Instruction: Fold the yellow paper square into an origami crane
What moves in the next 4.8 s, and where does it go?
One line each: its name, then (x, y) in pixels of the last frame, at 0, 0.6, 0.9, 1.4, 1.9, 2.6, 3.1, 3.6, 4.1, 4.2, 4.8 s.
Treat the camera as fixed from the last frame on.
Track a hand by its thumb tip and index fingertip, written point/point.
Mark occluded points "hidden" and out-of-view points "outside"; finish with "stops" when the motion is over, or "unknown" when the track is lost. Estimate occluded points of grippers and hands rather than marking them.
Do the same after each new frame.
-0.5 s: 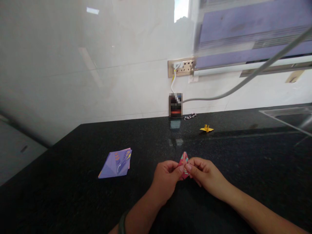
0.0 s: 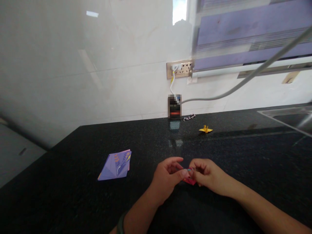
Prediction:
red patterned origami paper: (190, 178) (186, 169) (188, 171) (189, 178) (188, 168) (187, 175) (185, 179) (187, 166) stops
left hand: (190, 173)/(187, 164) (186, 167)/(186, 167) (187, 168)/(183, 166) (186, 171)/(183, 169) (186, 167)/(187, 167) (186, 167)/(187, 173) (185, 168)/(186, 177) (188, 170)/(189, 176) (184, 165)/(184, 173) (180, 161)/(183, 172) (181, 162)/(189, 168)
right hand: (187, 169)/(191, 175) (188, 166)/(189, 170) (187, 167)/(187, 167) (189, 169)/(190, 172) (191, 169)/(185, 165) (189, 170)/(188, 178) (186, 172)/(187, 183) (185, 169)/(187, 172) (189, 164)/(191, 174) (191, 161)/(188, 168) (190, 164)/(192, 167)

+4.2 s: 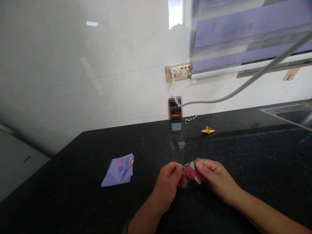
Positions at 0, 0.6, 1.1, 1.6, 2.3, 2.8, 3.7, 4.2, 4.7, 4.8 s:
red patterned origami paper: (191, 172) (192, 171) (190, 176) (192, 181) (192, 172) (192, 176) (189, 183) (188, 167) (187, 178) (185, 178)
left hand: (184, 165)/(187, 176) (185, 166)/(193, 172) (189, 172)/(188, 169) (190, 174)/(188, 173) (188, 171)/(189, 173) (190, 174)/(191, 176) (188, 171)/(191, 182) (187, 171)/(189, 174) (182, 167)/(183, 165) (181, 166)/(183, 164)
right hand: (195, 165)/(192, 172) (194, 168)/(196, 171) (190, 174)/(192, 172) (191, 173)/(191, 172) (192, 175)/(189, 171) (193, 177)/(193, 179) (190, 177)/(192, 187) (194, 164)/(191, 173) (189, 177)/(184, 166) (189, 187)/(183, 164)

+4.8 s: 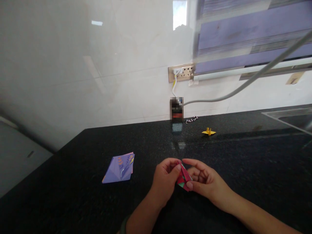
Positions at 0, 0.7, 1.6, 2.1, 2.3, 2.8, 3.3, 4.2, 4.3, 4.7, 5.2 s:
red patterned origami paper: (185, 177) (185, 167) (191, 170) (188, 170) (187, 171) (189, 171) (194, 173) (195, 175) stops
left hand: (181, 165)/(183, 163) (186, 171)/(184, 155) (183, 164)/(190, 168) (180, 161)/(188, 169) (180, 161)/(188, 170) (181, 161)/(189, 170) (190, 169)/(195, 172) (191, 173)/(194, 172) (191, 173)/(195, 173) (193, 176)/(196, 175) (191, 174)/(197, 172)
right hand: (188, 185)/(183, 163) (191, 168)/(185, 167) (195, 165)/(191, 165) (194, 168)/(192, 175) (193, 170)/(189, 173) (195, 169)/(194, 178) (192, 174)/(188, 172) (192, 176)/(189, 158) (192, 176)/(189, 158) (191, 170)/(188, 157) (192, 179)/(188, 155)

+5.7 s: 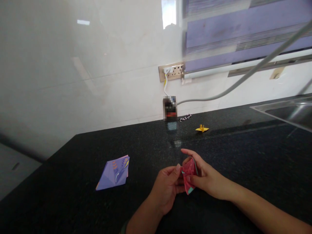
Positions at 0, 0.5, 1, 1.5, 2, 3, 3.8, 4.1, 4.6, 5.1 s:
red patterned origami paper: (189, 174) (190, 175) (189, 175) (189, 174) (191, 178) (191, 176) (182, 168) (181, 168) (180, 166) (187, 171)
left hand: (180, 165)/(191, 171) (182, 168)/(190, 173) (183, 168)/(190, 173) (177, 162)/(188, 171) (183, 167)/(191, 173) (185, 170)/(187, 166) (177, 164)/(176, 163) (176, 164)/(174, 163) (179, 166)/(170, 151) (182, 166)/(190, 166)
right hand: (188, 177)/(183, 152) (185, 172)/(182, 155) (184, 176)/(180, 157) (185, 167)/(185, 170) (187, 163)/(187, 170) (185, 166)/(186, 173) (190, 160)/(187, 169) (191, 160)/(187, 163) (186, 162)/(183, 162) (183, 166)/(183, 168)

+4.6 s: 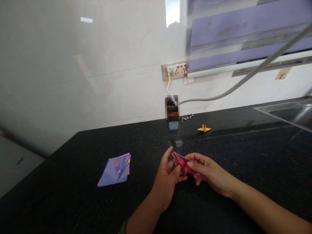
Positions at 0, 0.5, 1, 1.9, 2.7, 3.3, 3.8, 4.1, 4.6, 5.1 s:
red patterned origami paper: (183, 164) (190, 170) (191, 176) (184, 170) (180, 170) (181, 172) stops
left hand: (181, 165)/(172, 150) (184, 165)/(192, 165) (188, 167)/(192, 166) (182, 166)/(179, 166) (184, 165)/(184, 164) (187, 168)/(188, 166) (187, 169)/(188, 169) (187, 174)/(192, 174) (188, 174)/(191, 176) (189, 170)/(190, 172)
right hand: (189, 161)/(185, 160) (186, 165)/(186, 167) (185, 169)/(188, 170) (187, 164)/(186, 165) (187, 165)/(184, 166) (185, 166)/(183, 170) (186, 166)/(184, 165) (189, 166)/(187, 168) (188, 160)/(185, 167) (183, 164)/(178, 167)

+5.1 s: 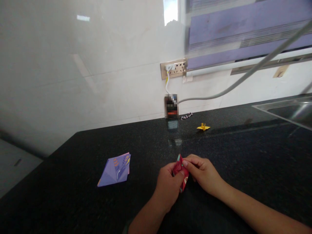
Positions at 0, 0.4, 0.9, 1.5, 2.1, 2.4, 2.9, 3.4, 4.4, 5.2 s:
left hand: (188, 169)/(189, 170) (188, 170)/(190, 169) (189, 173)/(190, 169) (188, 174)/(190, 173) (183, 173)/(186, 166) (183, 173)/(188, 168) (185, 171)/(179, 160) (188, 173)/(186, 168) (188, 171)/(187, 171) (188, 172)/(188, 171)
right hand: (183, 163)/(178, 166) (182, 164)/(178, 166) (182, 164)/(179, 166) (184, 162)/(183, 167) (189, 162)/(187, 164) (187, 162)/(183, 161) (182, 166)/(182, 169) (183, 168)/(185, 170) (185, 165)/(184, 168) (185, 164)/(186, 169)

